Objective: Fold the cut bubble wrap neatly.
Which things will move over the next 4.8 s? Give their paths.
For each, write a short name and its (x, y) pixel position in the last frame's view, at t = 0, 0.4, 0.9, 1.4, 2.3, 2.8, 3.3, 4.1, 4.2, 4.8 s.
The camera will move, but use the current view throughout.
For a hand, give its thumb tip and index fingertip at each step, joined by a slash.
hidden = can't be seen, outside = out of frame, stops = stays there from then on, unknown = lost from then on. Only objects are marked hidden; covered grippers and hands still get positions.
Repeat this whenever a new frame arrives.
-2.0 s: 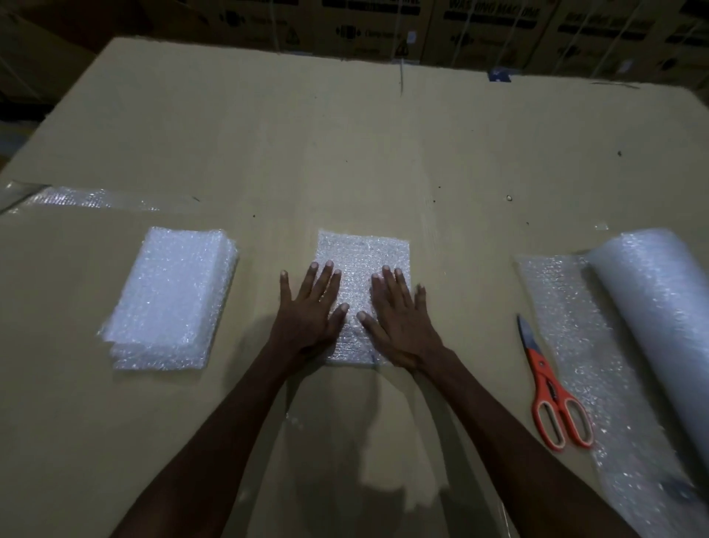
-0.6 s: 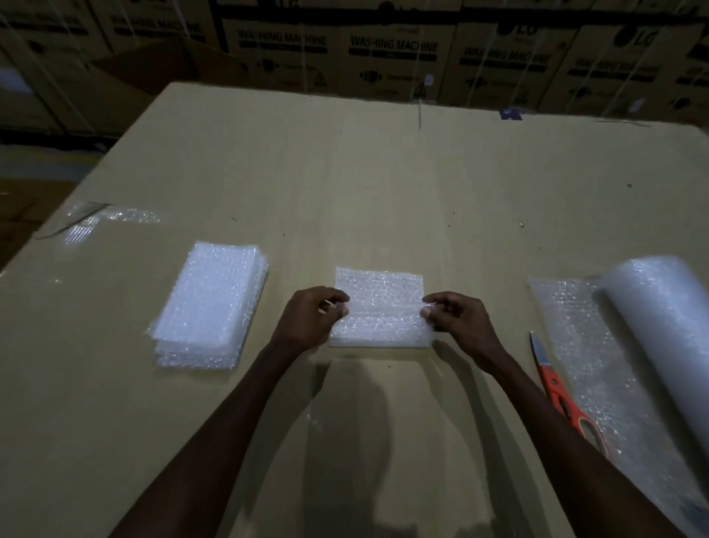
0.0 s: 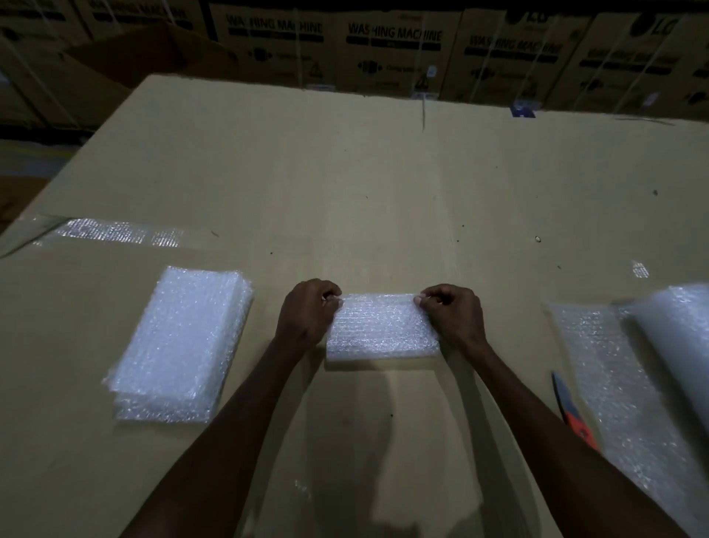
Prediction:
small folded bubble wrap piece: (381, 326) (376, 324) (387, 327) (394, 330) (412, 329) (338, 333) (234, 290) (232, 315) (229, 317) (232, 334)
left hand: (338, 298)/(339, 292) (336, 306)/(346, 293) (364, 352)/(355, 343) (373, 336)/(362, 315) (395, 359)/(387, 353) (294, 364)/(291, 364) (147, 302)/(146, 306) (139, 313)/(128, 296) (131, 308)/(125, 284) (168, 338)/(178, 304)
right hand: (417, 300)/(420, 300) (393, 318)/(403, 315) (389, 343)/(397, 316) (418, 321)/(434, 315) (452, 358)/(452, 347) (361, 382)/(368, 364) (211, 315)/(230, 315) (205, 311)/(235, 306) (196, 303)/(226, 287) (185, 337)/(214, 296)

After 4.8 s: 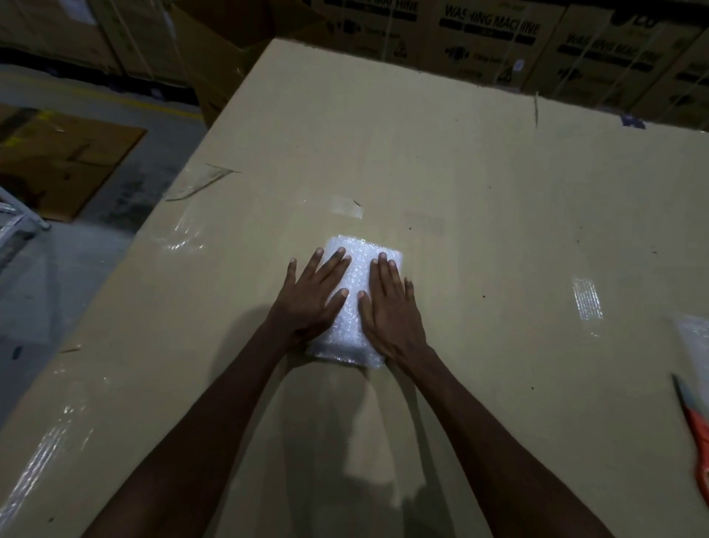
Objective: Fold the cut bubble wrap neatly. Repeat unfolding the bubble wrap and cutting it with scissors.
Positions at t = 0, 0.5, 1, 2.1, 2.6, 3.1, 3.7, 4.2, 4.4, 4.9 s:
small folded bubble wrap piece: (356, 297) (360, 290) (354, 270) stops
orange-handled scissors: (698, 430) (698, 430) (698, 430) (698, 430) (698, 430) (698, 430) (698, 430) (698, 430) (662, 432) (682, 451)
left hand: (341, 292)/(343, 263) (358, 291)/(352, 248) (585, 402)/(563, 353) outside outside outside outside (647, 465)/(590, 405) (620, 462)/(570, 405) (624, 461)/(579, 405)
right hand: (367, 293)/(379, 260) (386, 289)/(395, 252) (613, 397)/(604, 363) outside outside outside outside (703, 463)/(693, 440) (641, 445)/(644, 445) (662, 438)/(667, 451)

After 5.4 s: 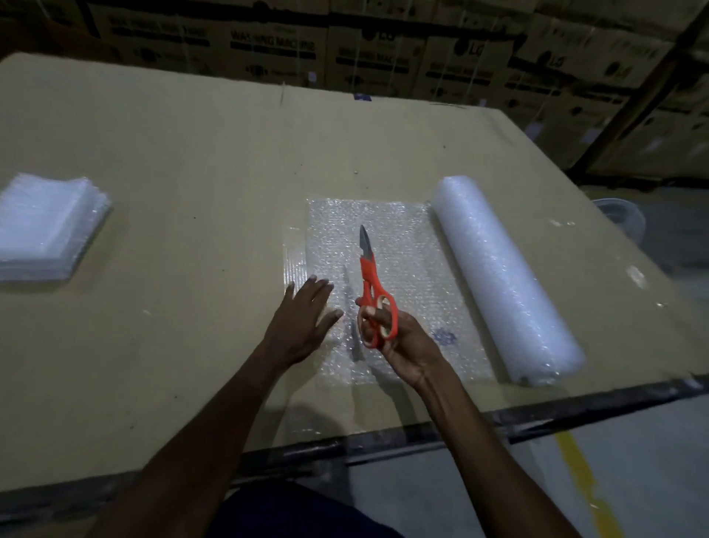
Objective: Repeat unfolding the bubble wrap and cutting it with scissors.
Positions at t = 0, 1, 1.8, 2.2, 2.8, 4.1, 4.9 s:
orange-handled scissors: (373, 291) (559, 531) (525, 473) (517, 470) (512, 454) (496, 432) (482, 408)
left hand: (338, 310)/(328, 289) (385, 343)/(370, 312) (380, 335)/(365, 304) stops
right hand: (364, 315)/(357, 307) (467, 452)/(449, 483) (448, 428)/(445, 453) (446, 437)/(443, 455) (440, 420)/(442, 448) (430, 405)/(435, 433) (423, 388)/(430, 412)

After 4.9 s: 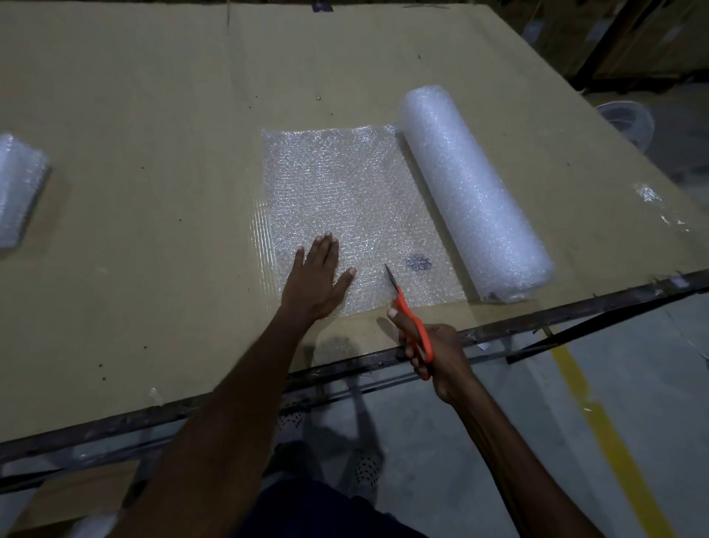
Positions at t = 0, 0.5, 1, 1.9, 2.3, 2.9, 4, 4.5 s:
orange-handled scissors: (408, 314) (405, 307) (403, 299) (396, 276) (391, 267) (389, 261) (377, 243) (379, 237)
left hand: (350, 270)/(332, 241) (351, 270)/(332, 241) (350, 271)/(332, 242) (350, 273)/(332, 242) (353, 267)/(334, 235) (348, 234)/(331, 204) (348, 234)/(330, 204) (346, 215)/(330, 188)
right hand: (389, 313)/(399, 336) (387, 307)/(399, 331) (385, 298)/(398, 323) (377, 276)/(397, 303) (375, 267)/(391, 291) (374, 264)/(389, 288) (363, 246)/(374, 267) (366, 240)/(377, 263)

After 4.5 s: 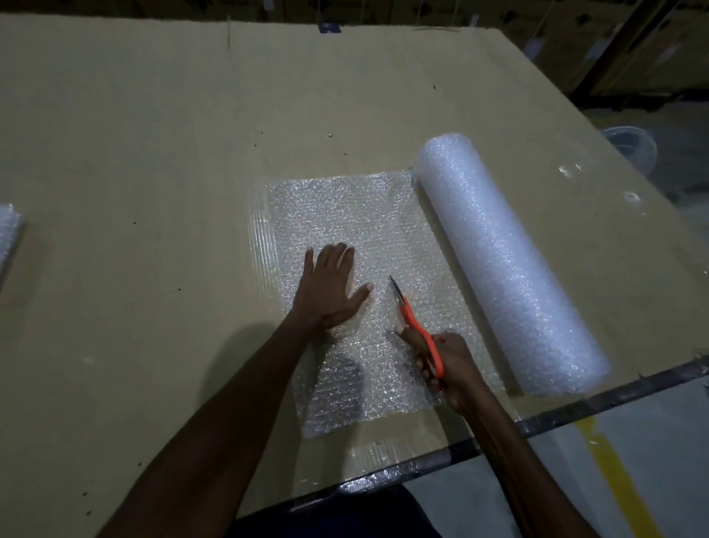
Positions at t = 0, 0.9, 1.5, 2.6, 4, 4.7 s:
orange-handled scissors: (413, 323) (406, 301) (402, 289) (396, 270) (388, 250) (381, 236)
left hand: (369, 284)/(348, 248) (357, 272)/(337, 236) (357, 273)/(336, 235) (353, 248)/(331, 216) (348, 251)/(324, 217) (340, 223)/(318, 194)
right hand: (398, 327)/(411, 354) (389, 303)/(404, 330) (386, 291)/(399, 318) (381, 274)/(398, 300) (373, 254)/(384, 280) (366, 240)/(380, 264)

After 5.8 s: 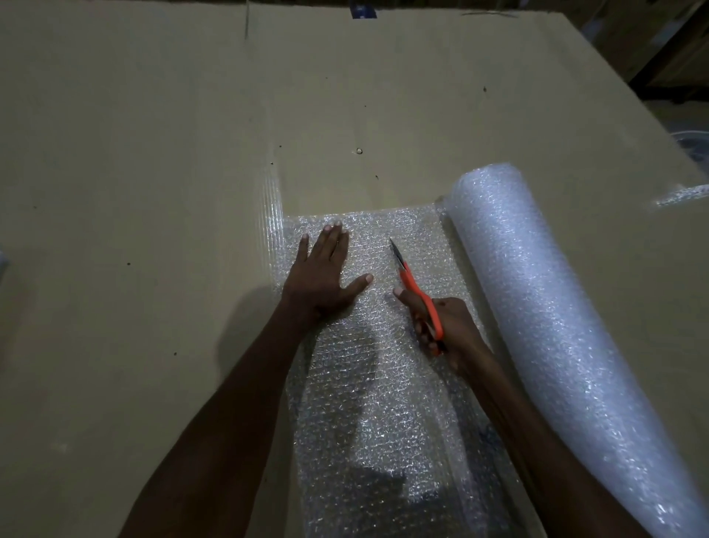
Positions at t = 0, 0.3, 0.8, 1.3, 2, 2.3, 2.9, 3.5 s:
orange-handled scissors: (414, 288) (414, 283) (408, 275) (406, 271) (402, 258) (401, 255) (398, 248) (398, 300)
long bubble wrap sheet: hidden hidden hidden hidden hidden hidden (362, 357) (302, 393)
left hand: (368, 274)/(343, 229) (368, 274)/(343, 229) (367, 276)/(340, 230) (367, 276)/(340, 230) (367, 278)/(340, 231) (368, 279)/(340, 233) (367, 281)/(339, 235) (319, 313)/(291, 260)
right hand: (396, 290)/(408, 318) (394, 286)/(410, 315) (391, 279)/(404, 307) (388, 275)/(403, 303) (384, 260)/(398, 288) (383, 258)/(395, 283) (379, 250)/(392, 274) (391, 317)/(399, 312)

